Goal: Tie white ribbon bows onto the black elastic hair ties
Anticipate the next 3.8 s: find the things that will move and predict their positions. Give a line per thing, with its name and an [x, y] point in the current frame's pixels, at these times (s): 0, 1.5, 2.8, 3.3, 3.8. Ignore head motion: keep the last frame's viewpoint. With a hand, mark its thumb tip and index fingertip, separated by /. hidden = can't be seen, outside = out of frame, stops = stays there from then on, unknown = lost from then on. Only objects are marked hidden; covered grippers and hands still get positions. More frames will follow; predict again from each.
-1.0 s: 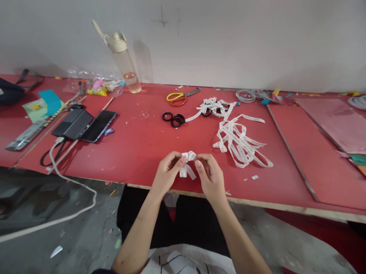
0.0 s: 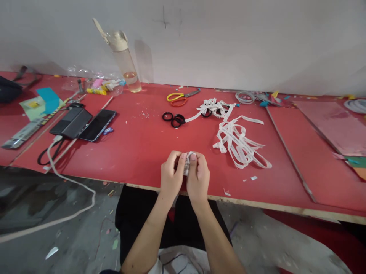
left hand: [185, 154]/[184, 162] [183, 153]/[184, 160] [187, 163]/[186, 158] [98, 134]/[102, 141] unknown
right hand: [192, 155]/[187, 158] [193, 155]/[187, 157] [185, 168]/[187, 159] [188, 166]/[186, 166] [188, 166]/[185, 166]

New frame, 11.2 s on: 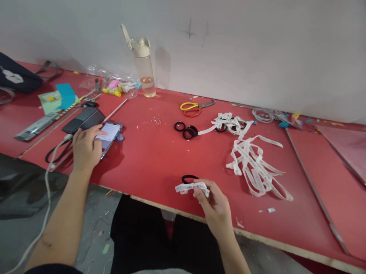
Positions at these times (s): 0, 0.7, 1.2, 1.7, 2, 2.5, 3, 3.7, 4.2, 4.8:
left hand: [98, 138]/[105, 127] [99, 138]/[106, 127] [99, 138]/[107, 129] [98, 138]/[106, 130] [98, 137]/[106, 129] [98, 137]/[106, 129] [100, 136]/[108, 131] [101, 137]/[107, 127] [100, 138]/[107, 128] [99, 143]/[108, 134]

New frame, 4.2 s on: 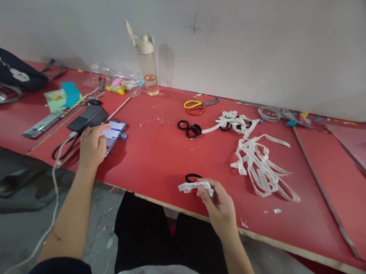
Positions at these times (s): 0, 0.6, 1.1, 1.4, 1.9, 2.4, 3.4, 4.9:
white ribbon bow on black hair tie: [195, 184] [195, 184] [195, 184] [195, 184] [195, 184] [205, 183] [201, 177] [198, 179]
left hand: [104, 136]/[111, 125] [103, 141]/[112, 132] [103, 140]/[111, 133] [104, 140]/[112, 133] [131, 150]/[139, 146] [204, 179]/[204, 178] [199, 171]/[198, 176] [201, 181]/[200, 171]
right hand: [200, 187]/[197, 184] [200, 187]/[198, 184] [200, 186]/[198, 183] [200, 187]/[197, 183] [200, 186]/[197, 182] [208, 183]/[204, 179] [201, 179]/[199, 172] [204, 183]/[200, 183]

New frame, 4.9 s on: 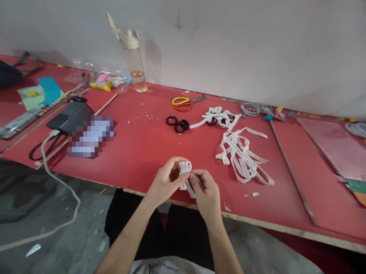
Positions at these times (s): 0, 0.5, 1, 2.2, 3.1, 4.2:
white ribbon bow on black hair tie: [185, 170] [183, 167] [182, 168] [188, 174] [189, 172] [209, 134]
bunch of black hair ties: [182, 126] [182, 126] [182, 126] [182, 126] [182, 126] [182, 145]
left hand: [187, 172]/[187, 163] [180, 167]/[180, 155] [178, 166]/[179, 156] [188, 179]/[189, 164] [183, 171]/[183, 167] [186, 154]/[188, 155]
right hand: [190, 173]/[187, 174] [188, 174]/[184, 176] [188, 174]/[185, 177] [192, 171]/[190, 172] [198, 170]/[196, 166] [220, 132]/[221, 132]

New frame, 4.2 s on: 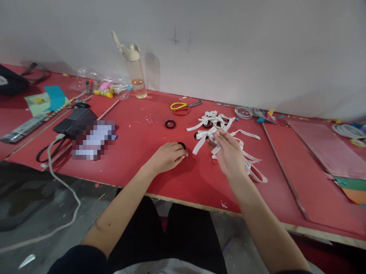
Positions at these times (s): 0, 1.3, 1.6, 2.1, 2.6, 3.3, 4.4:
white ribbon bow on black hair tie: [205, 135] [218, 117] stops
bunch of black hair ties: [180, 146] [174, 139] [174, 138] stops
white printed ribbon strip: hidden [187, 136] [186, 142] [201, 145] [194, 156] [188, 152] [176, 153]
left hand: [184, 155]/[187, 156] [185, 152]/[188, 152] [180, 147]/[183, 147] [200, 150]/[206, 154] [193, 169]/[197, 181] [182, 165]/[189, 177] [199, 163]/[204, 182]
right hand: [215, 133]/[216, 134] [194, 148]/[190, 145] [193, 151]/[188, 144] [203, 148]/[204, 130] [201, 144]/[199, 137] [208, 139]/[204, 135] [194, 152]/[186, 145]

